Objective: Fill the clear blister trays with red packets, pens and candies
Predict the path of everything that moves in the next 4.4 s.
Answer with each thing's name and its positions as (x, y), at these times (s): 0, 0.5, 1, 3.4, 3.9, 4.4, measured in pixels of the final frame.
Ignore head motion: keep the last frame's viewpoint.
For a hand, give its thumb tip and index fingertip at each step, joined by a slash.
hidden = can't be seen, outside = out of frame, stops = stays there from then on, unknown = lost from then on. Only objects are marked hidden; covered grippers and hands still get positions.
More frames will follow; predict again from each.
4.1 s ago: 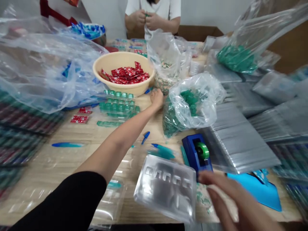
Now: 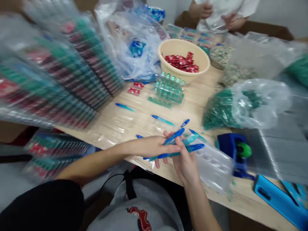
bunch of blue pens: (176, 145) (151, 146) (158, 153) hidden hidden (217, 174)
blue and teal pen: hidden (132, 136) (108, 128) hidden hidden (107, 123)
left hand: (182, 149)/(180, 150) (134, 141)/(138, 139) (108, 126)/(107, 123) unknown
right hand: (177, 135)/(171, 134) (145, 134)/(148, 134) (156, 138)/(156, 140) unknown

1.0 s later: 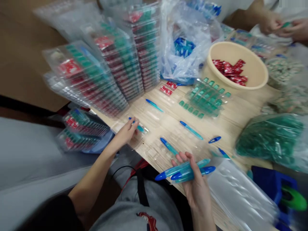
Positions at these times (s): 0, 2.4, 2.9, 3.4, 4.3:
bunch of blue pens: (188, 171) hidden hidden (265, 227) (212, 182)
blue and teal pen: hidden hidden hidden (245, 204) (187, 159)

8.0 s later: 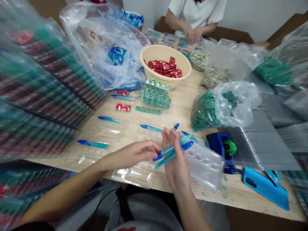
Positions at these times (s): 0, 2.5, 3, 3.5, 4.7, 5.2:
bunch of blue pens: (173, 151) (179, 124) stops
bunch of red packets: hidden hidden hidden (160, 52) (166, 162) (165, 165)
left hand: (157, 154)/(158, 154) (160, 80)/(160, 74) (164, 71)/(163, 70) (160, 54)/(162, 54) unknown

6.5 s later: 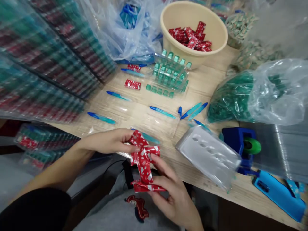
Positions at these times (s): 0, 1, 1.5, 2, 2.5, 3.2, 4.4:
bunch of red packets: (148, 187) (157, 188) (158, 190) (174, 192) (165, 185) (145, 174) (157, 153)
red packet: (150, 151) (161, 129) (162, 127) stops
red packet: (138, 139) (153, 121) (156, 122) (135, 128) (143, 151) (139, 149) (139, 149)
red packet: (145, 169) (160, 161) (161, 167) (171, 167) (159, 158) (96, 132) (87, 131)
left hand: (141, 152)/(141, 155) (154, 124)/(152, 126) (160, 129)/(158, 127) (125, 130)/(129, 119) (139, 150)/(144, 143) (90, 130)/(91, 126) (127, 115)/(130, 114)
right hand: (149, 189)/(141, 183) (153, 195)/(150, 184) (155, 195)/(150, 190) (174, 193)/(169, 188) (166, 187)/(160, 181) (146, 176)/(141, 173) (156, 157)/(154, 150)

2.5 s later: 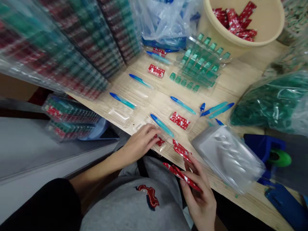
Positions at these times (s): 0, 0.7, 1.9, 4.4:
bunch of red packets: (183, 177) (165, 163) (178, 146) hidden
red packet: (182, 151) (118, 114) (113, 111) hidden
left hand: (158, 139)/(163, 133) (112, 111)/(113, 107) (152, 102)/(153, 102) unknown
right hand: (182, 179)/(179, 172) (165, 165)/(161, 161) (179, 149)/(173, 142) outside

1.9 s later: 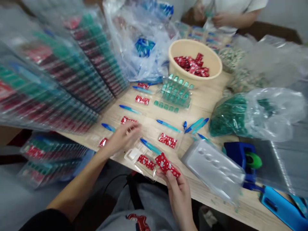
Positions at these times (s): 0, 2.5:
right hand: (168, 169)/(163, 162) outside

